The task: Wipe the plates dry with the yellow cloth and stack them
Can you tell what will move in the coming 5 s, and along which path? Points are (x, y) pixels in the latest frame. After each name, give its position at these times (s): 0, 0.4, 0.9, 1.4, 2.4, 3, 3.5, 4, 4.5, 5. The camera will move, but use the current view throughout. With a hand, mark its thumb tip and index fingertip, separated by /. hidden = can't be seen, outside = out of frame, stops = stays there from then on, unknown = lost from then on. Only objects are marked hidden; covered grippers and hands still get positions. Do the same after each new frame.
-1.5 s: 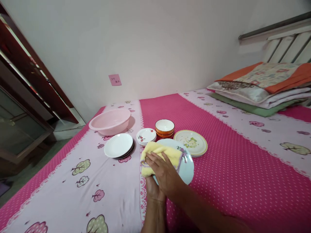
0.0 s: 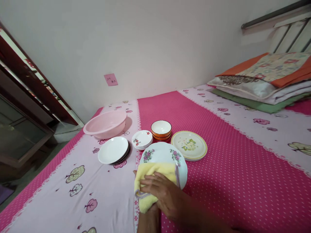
pale plate with purple flowers: (163, 168) (173, 174) (158, 169) (144, 166) (162, 172) (139, 167) (147, 165) (158, 162) (159, 170) (162, 167)
yellow cloth: (155, 183) (159, 160) (166, 154) (158, 174) (166, 148) (154, 177) (145, 185) (181, 159) (185, 157) (152, 182)
left hand: (137, 175)/(148, 162) (148, 171)/(153, 159) (135, 167)/(145, 157) (122, 170)/(136, 158) (138, 166)/(149, 156) (116, 172)/(131, 160) unknown
right hand: (155, 201)/(138, 193) (155, 176)/(142, 161) (166, 161)/(161, 145) (166, 187)/(152, 178) (170, 162)/(158, 147) (159, 193)/(143, 183) (143, 193)/(132, 181) (169, 161)/(168, 152) (180, 149)/(177, 147) (150, 201)/(141, 181)

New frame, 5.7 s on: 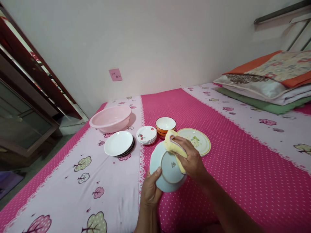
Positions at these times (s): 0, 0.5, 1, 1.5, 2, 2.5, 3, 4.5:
pale plate with purple flowers: (168, 166) (159, 160) (154, 160) (163, 163) (168, 170) (165, 167) stops
yellow cloth: (176, 148) (177, 151) (172, 169) (160, 176) (169, 153) (161, 167) (161, 160) (161, 167)
left hand: (161, 166)/(161, 156) (134, 161)/(145, 152) (131, 164)/(142, 152) (139, 162)/(153, 163) (146, 161)/(164, 154) (142, 161)/(159, 157) (145, 160)/(157, 154) (150, 161)/(153, 158)
right hand: (175, 150)/(170, 139) (174, 153)/(170, 145) (170, 175)/(167, 178) (155, 188)/(147, 181) (165, 152)/(162, 141) (164, 179)/(150, 174) (161, 171)/(150, 164) (157, 174)/(149, 168)

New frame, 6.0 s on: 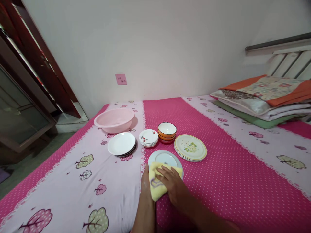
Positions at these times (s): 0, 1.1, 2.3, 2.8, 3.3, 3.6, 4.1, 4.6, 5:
pale plate with purple flowers: (165, 167) (165, 168) (165, 168) (166, 168) (166, 170) (166, 168) (169, 164) (176, 160) (182, 161)
yellow cloth: (163, 179) (171, 182) (175, 179) (154, 162) (173, 162) (188, 165) (192, 175) (195, 172) (202, 171)
left hand: (152, 161)/(158, 161) (146, 163)/(158, 158) (146, 163)/(157, 158) (148, 161)/(154, 156) (150, 161)/(159, 158) (158, 163)/(159, 162) (155, 163)/(156, 155) (167, 165)/(157, 152) (183, 178)/(180, 160)
right hand: (165, 186)/(155, 177) (175, 195)/(164, 181) (176, 187)/(169, 171) (154, 169)/(149, 164) (174, 163)/(170, 155) (188, 162)/(185, 158) (187, 159)/(182, 156) (188, 156)/(185, 155) (192, 153)/(188, 153)

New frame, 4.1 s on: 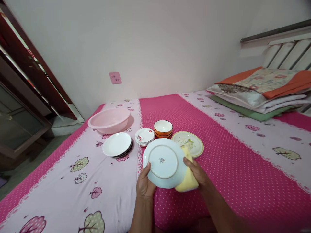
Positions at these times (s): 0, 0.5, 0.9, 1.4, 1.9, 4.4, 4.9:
pale plate with purple flowers: (165, 163) (172, 159) (178, 159) (168, 161) (172, 170) (188, 141) (188, 143)
yellow cloth: (188, 173) (191, 170) (198, 169) (198, 155) (167, 160) hidden hidden
left hand: (151, 162)/(152, 154) (163, 164)/(152, 152) (179, 176)/(175, 159) (159, 164)/(160, 158) (150, 164)/(161, 158) (181, 138)/(179, 138) (177, 137)/(177, 139)
right hand: (183, 157)/(178, 154) (183, 154)/(181, 153) (187, 151)/(184, 151) (196, 148)/(194, 143) (165, 171)/(154, 161) unknown

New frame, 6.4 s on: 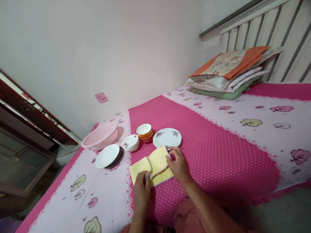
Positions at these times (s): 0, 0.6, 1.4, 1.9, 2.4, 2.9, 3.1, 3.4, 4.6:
yellow cloth: (152, 168) (153, 170) (143, 175) (143, 174) (143, 175) (142, 176) (141, 177) (141, 177) (145, 175)
left hand: (150, 175)/(150, 172) (151, 187)/(153, 179) (136, 173)/(138, 167) (136, 170)/(134, 172) (134, 165)/(134, 169) (133, 164)/(133, 172) (134, 166)/(133, 175) (132, 168)/(131, 169) (141, 174)/(140, 166)
right hand: (168, 155)/(170, 158) (173, 165)/(174, 159) (145, 177)/(142, 161) (142, 184)/(137, 174) (142, 184)/(137, 177) (142, 181)/(137, 176) (144, 179)/(139, 173) (144, 180)/(139, 170) (142, 187)/(141, 172)

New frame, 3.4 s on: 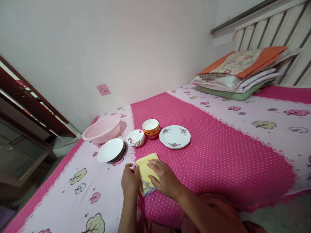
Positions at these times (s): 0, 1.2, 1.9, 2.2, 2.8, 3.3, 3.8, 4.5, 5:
yellow cloth: (148, 173) (151, 171) (148, 174) (148, 174) (148, 174) (148, 174) (152, 174) (154, 171) (171, 150)
plain white plate: (110, 150) (110, 150) (110, 150) (111, 150) (105, 153) (120, 141) (135, 151) (126, 156) (137, 156)
left hand: (138, 163)/(136, 164) (146, 170)/(144, 161) (115, 166)/(118, 164) (109, 156)/(110, 157) (100, 157)/(100, 156) (119, 152)/(114, 147) (133, 160)/(130, 152) (125, 163)/(121, 155) (126, 160)/(128, 153)
right hand: (152, 176)/(145, 165) (148, 184)/(146, 168) (149, 183)/(145, 168) (148, 180)/(145, 167) (148, 179)/(146, 167) (149, 179)/(145, 167) (148, 178)/(145, 165) (153, 180)/(141, 170) (173, 144)/(172, 142)

